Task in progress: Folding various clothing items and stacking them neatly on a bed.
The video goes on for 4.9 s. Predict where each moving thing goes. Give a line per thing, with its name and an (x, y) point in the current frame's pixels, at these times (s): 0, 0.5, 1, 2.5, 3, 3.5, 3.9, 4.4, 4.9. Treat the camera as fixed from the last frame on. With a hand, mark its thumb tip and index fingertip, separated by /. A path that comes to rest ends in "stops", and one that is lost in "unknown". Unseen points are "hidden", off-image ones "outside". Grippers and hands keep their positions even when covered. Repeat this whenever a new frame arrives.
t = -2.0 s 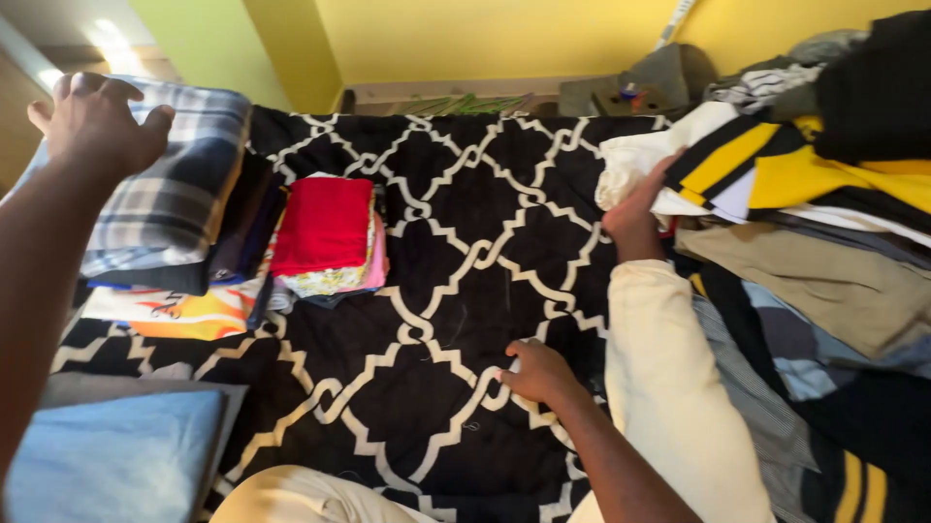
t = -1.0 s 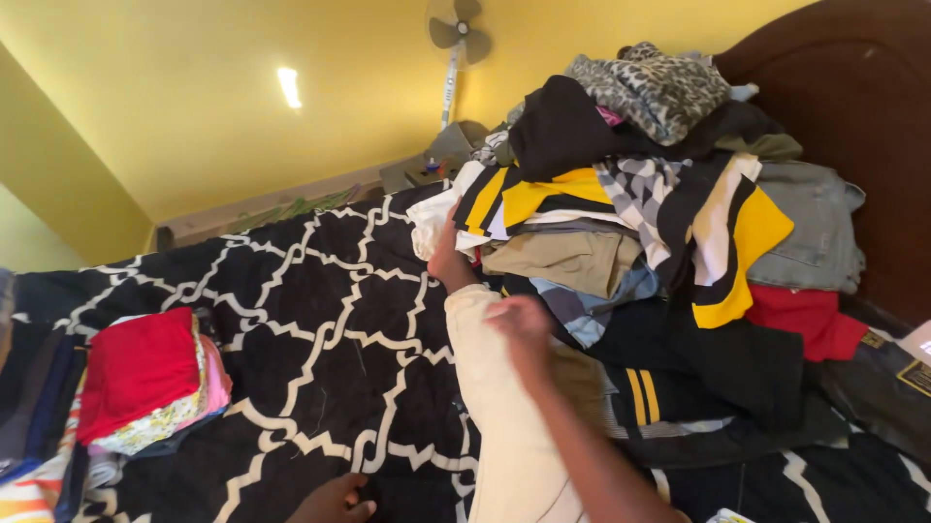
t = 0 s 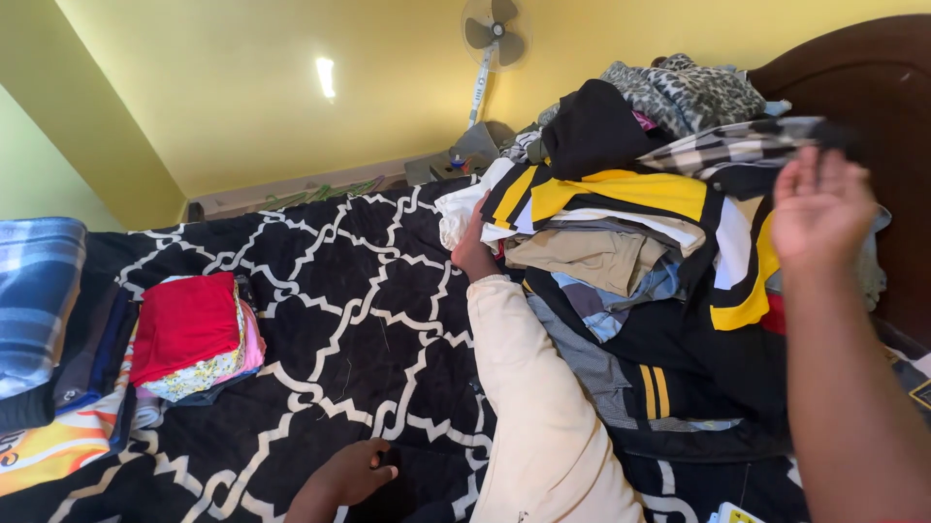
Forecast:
yellow, black and white jersey: (662, 203) (656, 206) (663, 203) (382, 436) (342, 382) (367, 394) (374, 382) (378, 381) (368, 402)
black and white checkered garment: (735, 147) (717, 153) (717, 153) (717, 153) hidden hidden hidden hidden hidden
left hand: (396, 466)/(388, 447) (392, 468)/(385, 448) (389, 470)/(383, 448) (374, 378)/(358, 364) (366, 409)/(368, 390) (340, 402)/(346, 385) (293, 417)/(301, 403) (350, 389)/(350, 365) (342, 382)/(357, 368)
right hand: (829, 176)/(828, 159) (708, 223)/(721, 218) (755, 190)/(744, 191) (468, 227)/(483, 226) (386, 351)/(383, 327) (410, 355)/(401, 343) (430, 337)/(425, 336) (404, 358)/(415, 379) (404, 361)/(421, 361)

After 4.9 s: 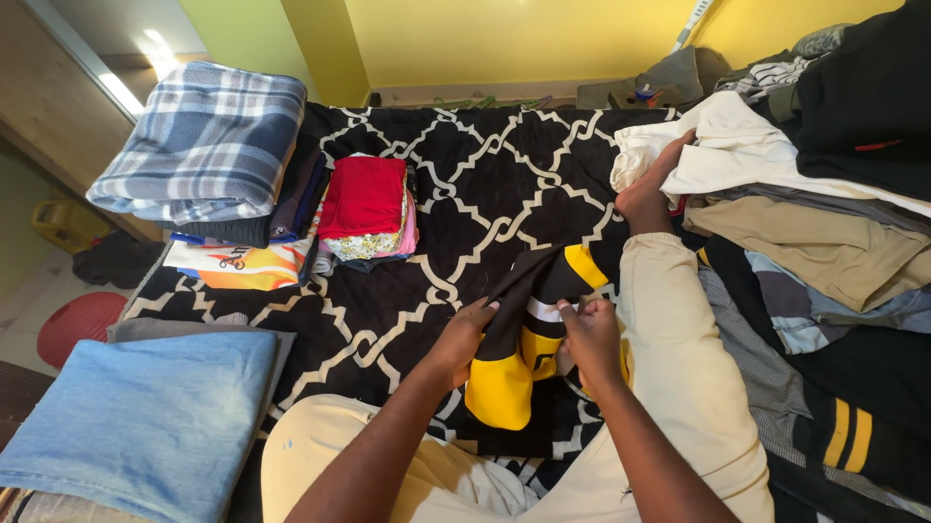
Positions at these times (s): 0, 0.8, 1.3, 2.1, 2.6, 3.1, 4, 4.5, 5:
yellow, black and white jersey: (527, 334) (519, 348) (509, 328) (506, 350) (547, 221) (548, 383) (512, 372) stops
left hand: (498, 303)/(512, 294) (498, 328)/(510, 314) (410, 282)/(413, 280) (423, 317)/(425, 304) (229, 131)/(230, 110) (384, 350)/(392, 355) (439, 324)/(462, 303) (482, 339)/(485, 303) (500, 353)/(483, 305)
right hand: (562, 303)/(577, 308) (549, 319)/(535, 310) (618, 284)/(603, 276) (600, 324)/(578, 312) (755, 46)/(785, 72) (703, 267)/(703, 282) (505, 322)/(504, 305) (508, 334)/(501, 316) (530, 323)/(521, 308)

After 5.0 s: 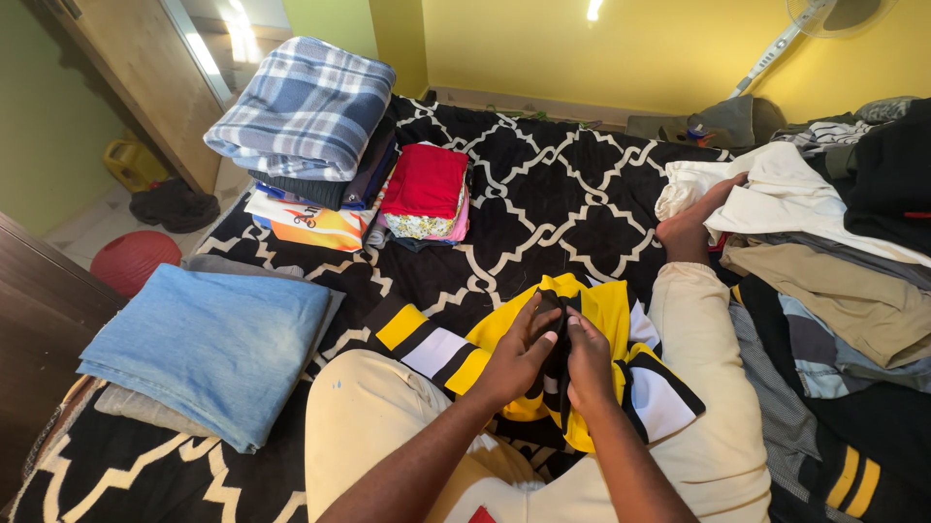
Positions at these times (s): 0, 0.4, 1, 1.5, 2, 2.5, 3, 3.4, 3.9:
yellow, black and white jersey: (556, 363) (556, 365) (550, 367) (549, 369) (541, 359) (553, 303) (593, 247) (581, 245) (558, 234)
left hand: (549, 336)/(538, 293) (553, 340)/(545, 299) (543, 340)/(520, 303) (542, 336)/(542, 318) (513, 296)/(506, 298) (524, 228)/(524, 200) (579, 77)/outside (590, 15)/outside (530, 41)/outside
right hand: (575, 318)/(567, 304) (576, 318)/(568, 304) (560, 329)/(553, 310) (563, 330)/(562, 312) (541, 358)/(544, 337) (592, 235)/(587, 225) (710, 83)/(711, 67) (635, 218)/(631, 202) (610, 271)/(601, 262)

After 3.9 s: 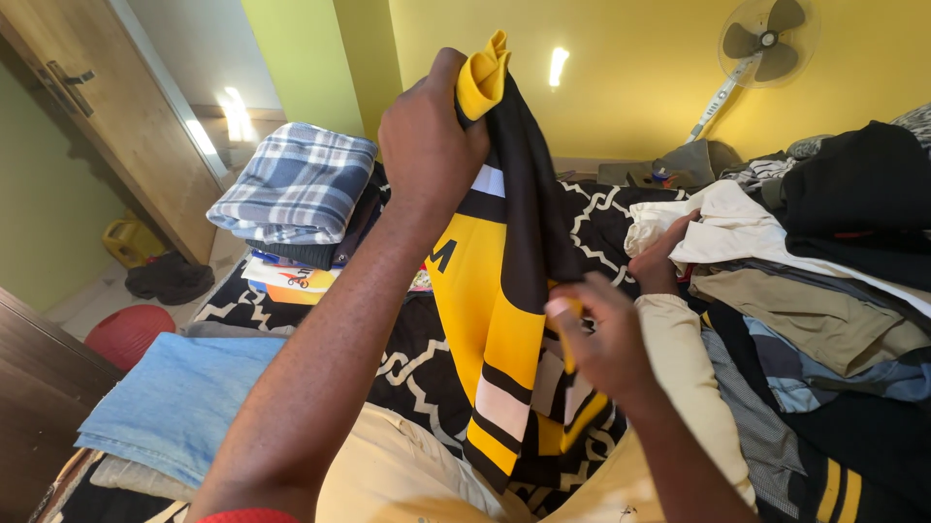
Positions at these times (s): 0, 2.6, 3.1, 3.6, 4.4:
yellow, black and white jersey: (506, 276) (601, 47) (538, 314) (530, 338) (510, 323)
right hand: (556, 305)/(550, 298) outside (720, 414)/(686, 383) (712, 442)/(704, 409) (604, 319)/(585, 301)

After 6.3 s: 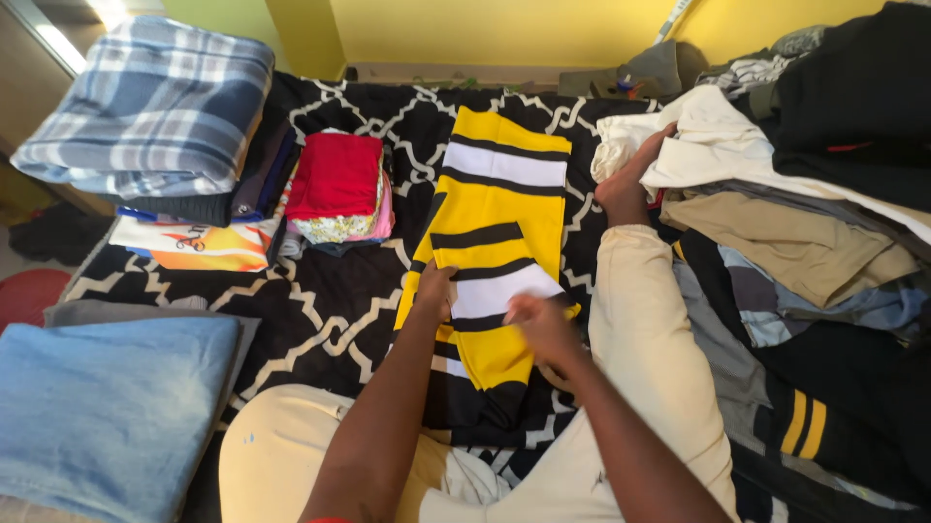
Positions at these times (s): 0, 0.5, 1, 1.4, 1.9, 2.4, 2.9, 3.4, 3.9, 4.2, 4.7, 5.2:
yellow, black and white jersey: (495, 261) (499, 255) (491, 262) (497, 255) (490, 257) (491, 264) (490, 266) (494, 274) (496, 317) (495, 308) (502, 267) (498, 269)
left hand: (458, 262)/(446, 249) (440, 225)/(439, 215) (441, 272)/(434, 245) (442, 216)/(433, 179) (440, 271)/(422, 247) (397, 338)/(383, 333) (398, 383)/(388, 367) (392, 385)/(392, 374) (404, 469)/(429, 409) (416, 400)/(449, 400) (410, 278)/(412, 271) (450, 314)/(418, 302)
right hand: (521, 318)/(513, 310) (545, 262)/(548, 247) (535, 287)/(538, 286) (541, 251)/(552, 238) (538, 274)/(549, 249) (525, 388)/(483, 339) (505, 411)/(466, 355) (483, 393)/(457, 359) (543, 441)/(486, 435) (537, 419)/(506, 393) (552, 288)/(564, 282) (539, 318)/(559, 295)

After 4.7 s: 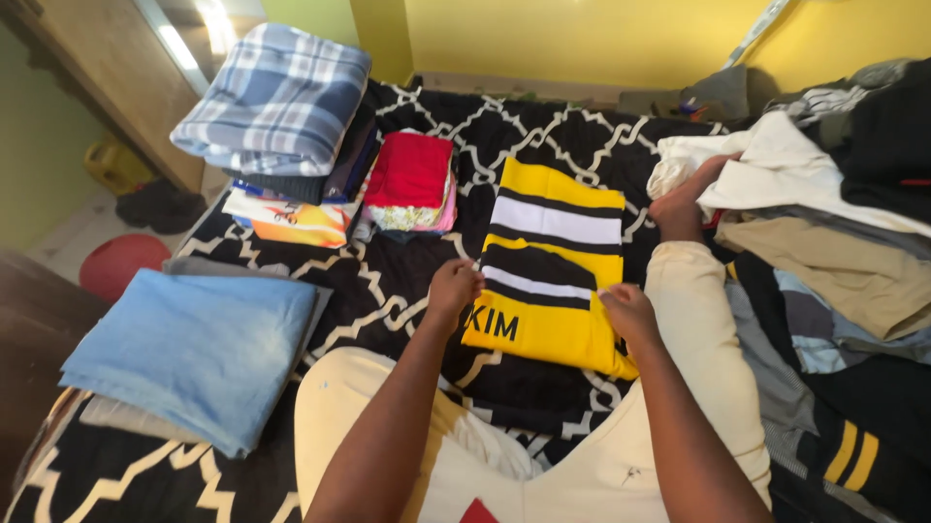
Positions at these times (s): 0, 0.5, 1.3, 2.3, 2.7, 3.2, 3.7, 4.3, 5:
left hand: (469, 270)/(470, 264) (501, 307)/(472, 294) (488, 296)/(471, 297) (494, 295)/(485, 290) (489, 294)/(474, 291) (495, 296)/(478, 289) (495, 287)/(486, 285) (474, 282)/(471, 276) (486, 297)/(474, 289)
right hand: (598, 293)/(610, 291) (584, 320)/(604, 302) (596, 318)/(604, 303) (625, 302)/(626, 297) (597, 293)/(597, 284) (520, 371)/(513, 313) (540, 346)/(525, 301) (539, 345)/(529, 317) (540, 345)/(530, 318)

